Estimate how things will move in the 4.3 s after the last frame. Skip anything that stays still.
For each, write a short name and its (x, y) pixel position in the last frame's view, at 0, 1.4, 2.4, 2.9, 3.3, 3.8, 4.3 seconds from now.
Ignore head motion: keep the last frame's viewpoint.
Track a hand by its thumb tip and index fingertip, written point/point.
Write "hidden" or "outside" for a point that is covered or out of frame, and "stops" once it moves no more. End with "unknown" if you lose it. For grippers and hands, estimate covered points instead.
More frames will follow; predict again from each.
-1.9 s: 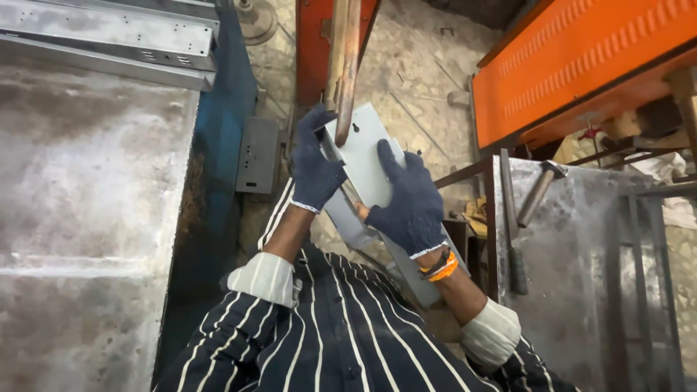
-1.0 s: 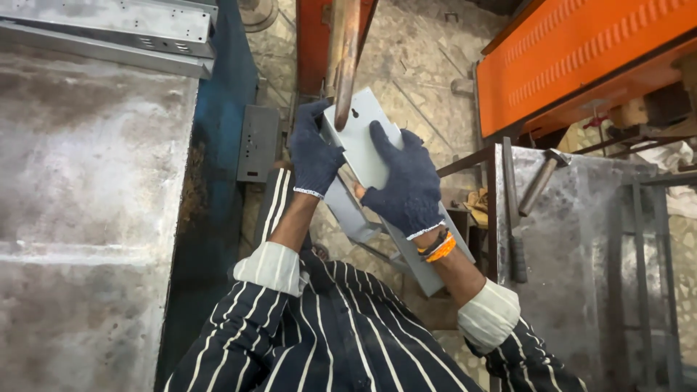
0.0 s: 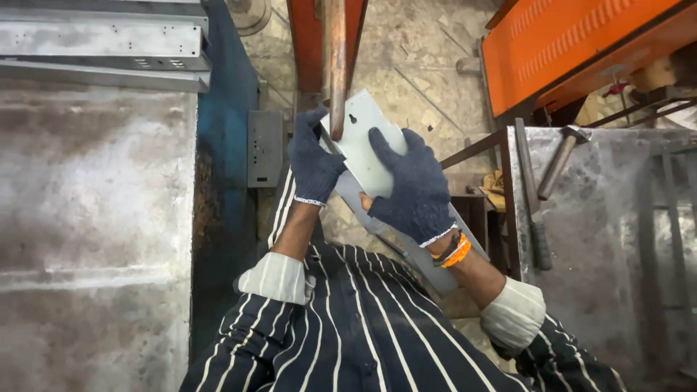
grey sheet-metal box frame: (381, 191) (400, 170) (406, 159) (385, 195) (374, 192) (422, 261) (499, 354)
left hand: (355, 149)/(325, 113) (361, 154)/(326, 120) (369, 153)/(322, 122) (359, 160)/(336, 110) (358, 165)/(344, 116) (375, 225)/(377, 191) (392, 262)/(390, 260)
right hand: (365, 198)/(375, 129) (389, 177)/(380, 117) (395, 181)/(380, 121) (374, 201)/(388, 137) (360, 190)/(403, 119) (396, 256)/(457, 200) (456, 337)/(525, 290)

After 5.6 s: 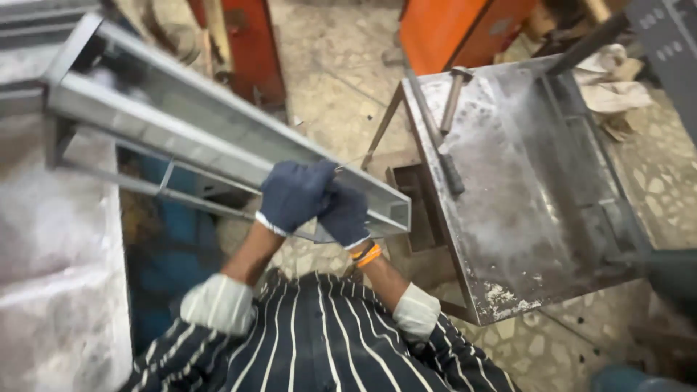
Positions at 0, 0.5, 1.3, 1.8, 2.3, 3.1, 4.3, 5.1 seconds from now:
grey sheet-metal box frame: (223, 147) (246, 169) (239, 176) (203, 214) (156, 160) (133, 111) (134, 104) (132, 102)
small flat metal strip: hidden (308, 136) (238, 139) (195, 141) (117, 96) (96, 38) (206, 43) (203, 37)
left hand: (328, 188)/(333, 169) (296, 168)/(291, 148) (127, 118)/(135, 136) (180, 149)/(196, 163) (107, 108)/(129, 124) (82, 47)/(105, 62) (136, 55)/(117, 28) (133, 52)/(126, 30)
right hand: (327, 195)/(322, 187) (293, 195)/(299, 182) (291, 198)/(310, 189) (282, 181)/(281, 168) (201, 152)/(226, 88) (177, 87)/(194, 27) (214, 45)/(211, 49) (218, 45)/(208, 30)

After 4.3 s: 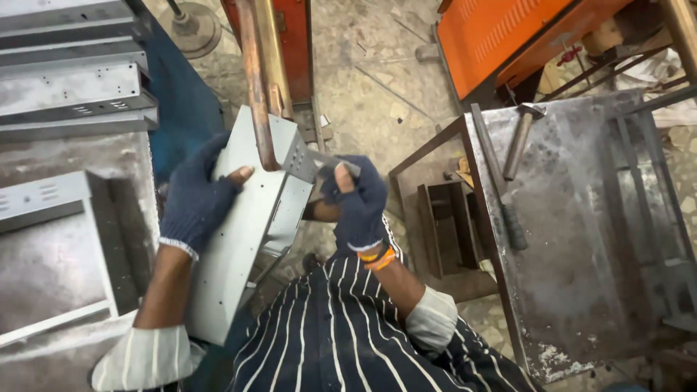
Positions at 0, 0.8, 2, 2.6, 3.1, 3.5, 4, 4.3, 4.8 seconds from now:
small flat metal strip: (330, 163) (316, 142) hidden hidden hidden hidden hidden hidden hidden
left hand: (249, 172)/(222, 135) (244, 166)/(229, 134) (249, 155)/(233, 131) (248, 160)/(234, 141) (241, 165)/(226, 146) (237, 171)/(227, 148) (237, 178)/(221, 161) (237, 178)/(222, 160) (238, 177)/(223, 154)
right hand: (340, 168)/(332, 167) (330, 150)/(322, 136) (289, 172)/(296, 115) (272, 167)/(298, 122) (268, 173)/(293, 128) (266, 182)/(288, 134) (293, 159)/(284, 138) stops

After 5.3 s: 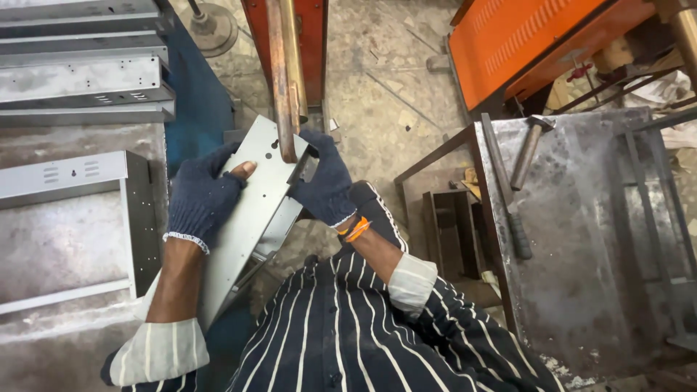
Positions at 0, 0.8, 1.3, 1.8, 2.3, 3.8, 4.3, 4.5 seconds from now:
grey sheet-metal box frame: (242, 221) (246, 212) (196, 189) (208, 187) (239, 229) (442, 236) (588, 276) (654, 278)
small flat metal strip: hidden hidden hidden hidden (244, 152) (500, 182) (518, 136) (555, 155)
left hand: (252, 166)/(240, 147) (255, 147)/(249, 133) (243, 135)/(225, 143) (242, 128)/(215, 149) (244, 159)/(242, 193) (501, 180)/(501, 171) (530, 138)/(527, 140) (563, 160)/(556, 165)
right hand: (278, 179)/(303, 134) (297, 170)/(307, 127) (300, 202)/(300, 147) (306, 211)/(305, 143) (328, 188)/(323, 174) (476, 285)/(495, 285) (635, 236)/(660, 235) (680, 202)/outside

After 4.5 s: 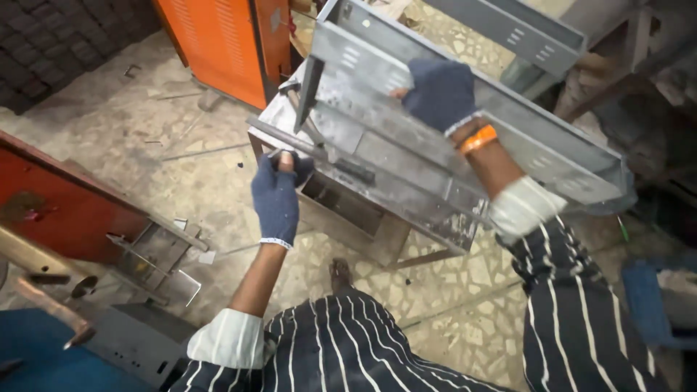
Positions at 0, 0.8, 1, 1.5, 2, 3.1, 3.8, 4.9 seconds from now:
grey sheet-metal box frame: (452, 131) (433, 68) (443, 67) (383, 77) stops
small flat metal strip: (277, 156) (301, 141) (301, 144) (274, 173) (169, 311) outside outside outside
left hand: (283, 156)/(289, 157) (309, 137)/(316, 144) (308, 141)/(315, 147) (282, 169)/(288, 171) (173, 304)/(191, 296) outside outside outside
right hand: (389, 94)/(415, 81) (398, 46)/(408, 33) (404, 45)/(414, 28) (320, 144)/(300, 125) (220, 269)/(181, 267) outside outside (174, 380)/(120, 391)

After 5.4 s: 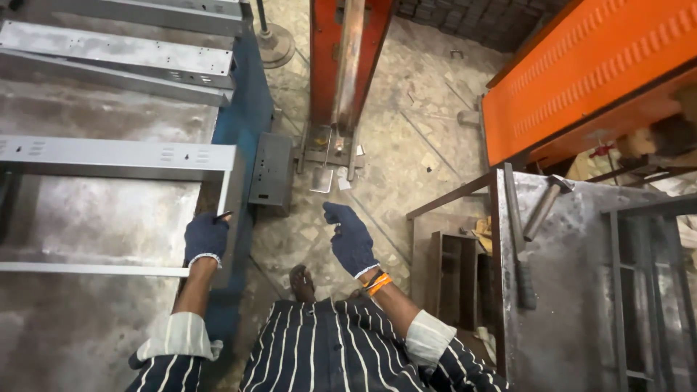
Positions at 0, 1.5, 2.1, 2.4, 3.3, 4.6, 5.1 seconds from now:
grey sheet-metal box frame: (114, 204) (379, 262) (367, 219) (369, 220) (367, 218) (375, 220) (377, 221)
small flat metal strip: (222, 217) (379, 323) (357, 262) (353, 244) hidden hidden hidden
left hand: (229, 216)/(219, 220) (398, 321)/(388, 309) (373, 264)/(371, 257) (365, 245)/(368, 238) (290, 199)/(307, 191) (335, 158)/(337, 138) (347, 160)/(341, 138)
right hand: (340, 235)/(326, 206) (400, 264)/(380, 246) (379, 209)/(362, 200) (369, 189)/(361, 185) (345, 222)/(381, 159) (346, 214)/(377, 157) (343, 209)/(379, 161)

